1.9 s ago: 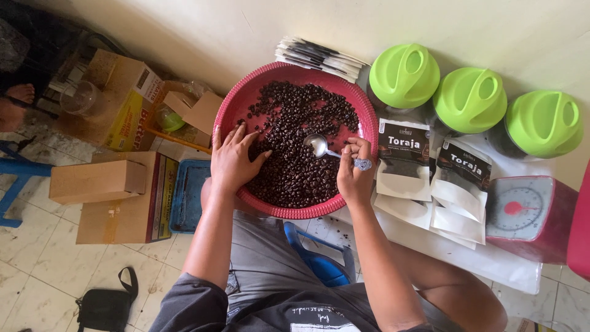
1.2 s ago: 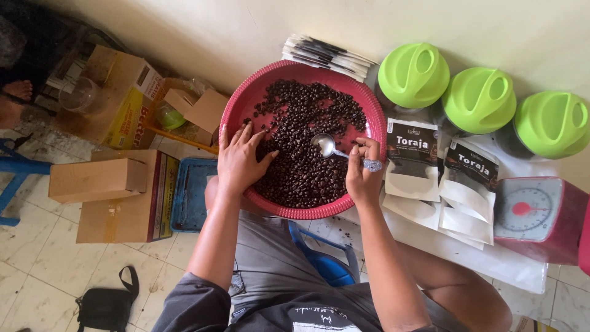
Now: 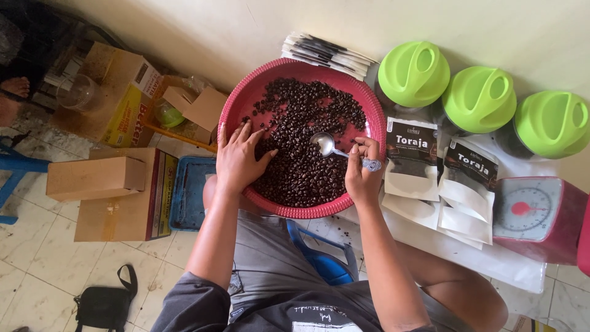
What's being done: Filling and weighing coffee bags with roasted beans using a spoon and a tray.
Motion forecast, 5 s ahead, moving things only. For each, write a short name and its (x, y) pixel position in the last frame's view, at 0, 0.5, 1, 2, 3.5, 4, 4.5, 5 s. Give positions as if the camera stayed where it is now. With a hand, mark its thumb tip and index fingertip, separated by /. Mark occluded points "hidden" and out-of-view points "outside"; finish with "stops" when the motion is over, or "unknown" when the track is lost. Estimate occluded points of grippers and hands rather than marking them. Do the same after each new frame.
left hand: (275, 155)/(263, 133) (276, 155)/(263, 132) (276, 155)/(263, 132) (276, 154)/(263, 131) (276, 154)/(263, 132) (276, 154)/(263, 132) (277, 154)/(264, 131) (263, 141)/(259, 122)

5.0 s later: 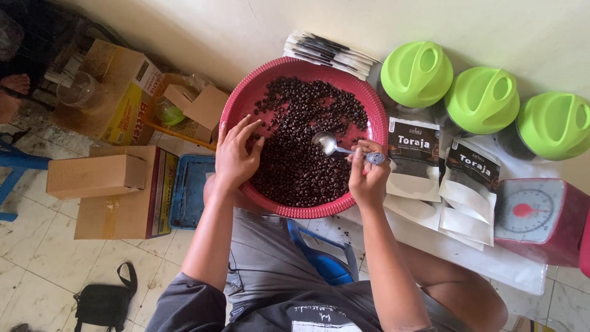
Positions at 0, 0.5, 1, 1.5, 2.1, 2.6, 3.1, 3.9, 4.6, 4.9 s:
metal spoon: (344, 150) (337, 147) (376, 131) (346, 128) (340, 102) (303, 131) (318, 92) (315, 111) (287, 142) (324, 101)
left hand: (265, 141)/(261, 122) (271, 146)/(264, 129) (271, 147)/(262, 127) (270, 145)/(262, 126) (269, 144)/(258, 123) (267, 141)/(248, 113) (255, 135)/(244, 112) (255, 133)/(250, 117) stops
right hand: (359, 151)/(358, 143) (355, 153)/(348, 148) (376, 141)/(371, 134) (354, 148)/(349, 143) (340, 113)/(335, 113) (312, 147)/(305, 145) (321, 106)/(316, 103) (332, 133)/(319, 131) (304, 152)/(294, 152) (332, 119)/(323, 115)

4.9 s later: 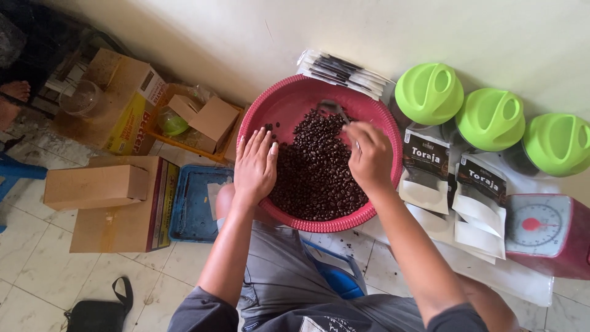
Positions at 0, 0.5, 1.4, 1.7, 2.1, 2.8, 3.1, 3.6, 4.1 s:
metal spoon: (344, 117) (318, 150) (342, 155) (366, 119) (353, 154) (388, 175) (371, 180) (354, 192) (351, 173)
left hand: (277, 147)/(271, 133) (281, 148)/(272, 134) (284, 153)/(274, 137) (283, 157)/(277, 143) (283, 156)/(277, 143) (283, 157)/(277, 144) (282, 157)/(277, 144) (284, 156)/(278, 142) (300, 164)/(291, 147)
right hand: (352, 135)/(342, 131) (338, 161)/(326, 159) (359, 166)/(348, 166) (372, 136)/(361, 128) (368, 167)/(357, 166) (399, 183)/(388, 179) (395, 197)/(385, 194) (375, 205)/(369, 204) (368, 184)/(362, 182)

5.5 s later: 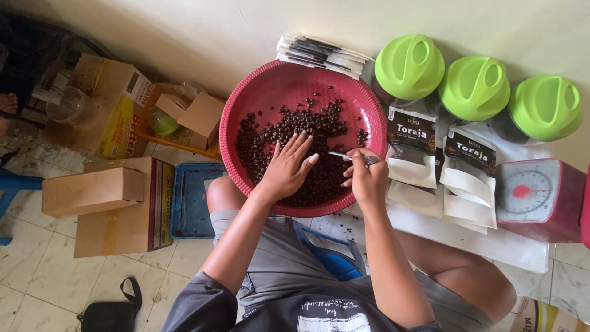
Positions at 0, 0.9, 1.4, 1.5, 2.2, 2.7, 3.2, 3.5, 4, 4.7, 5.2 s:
metal spoon: (339, 155) (355, 155) (352, 157) (356, 156) (359, 156) (358, 155) (358, 155) (358, 153) (361, 153) (368, 154) (381, 162)
left hand: (318, 159)/(313, 137) (299, 154)/(299, 142) (298, 154)/(299, 145) (298, 154)/(300, 145) (299, 153)/(299, 144) (299, 153)/(299, 144) (300, 153)/(299, 144) (299, 153)/(298, 143) (298, 154)/(298, 144) (299, 155)/(299, 145) (313, 159)/(310, 149)
right hand: (356, 155)/(347, 157) (378, 158)/(368, 160) (378, 159)/(367, 162) (380, 160)/(369, 162) (382, 159)/(371, 162) (384, 159)/(374, 162) (385, 157)/(374, 160) (385, 155)/(374, 158) (387, 158)/(376, 160) (394, 159)/(383, 160) (408, 167)/(396, 168)

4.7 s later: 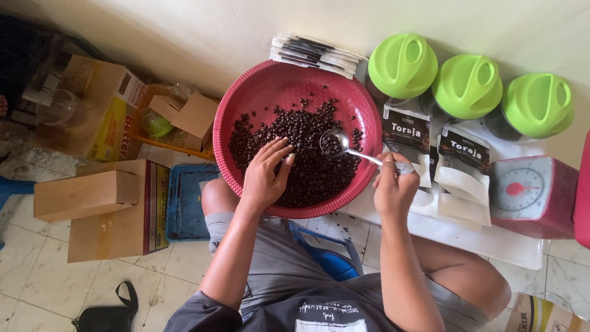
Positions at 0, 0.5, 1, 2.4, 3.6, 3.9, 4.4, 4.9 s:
metal spoon: (362, 155) (376, 163) (458, 180) outside (327, 159) (328, 156) (335, 156) (334, 156)
left hand: (293, 157)/(293, 147) (307, 161)/(304, 151) (364, 172)/(364, 158) (362, 172)/(364, 152) (296, 172)/(289, 152) (294, 167)/(290, 150) (292, 165)/(286, 148) (292, 164)/(285, 148)
right hand: (388, 159)/(378, 161) (402, 167)/(391, 169) (495, 195)/(479, 193) outside (347, 159)/(339, 163) (351, 157)/(341, 161) (356, 161)/(346, 165) (357, 160)/(346, 163)

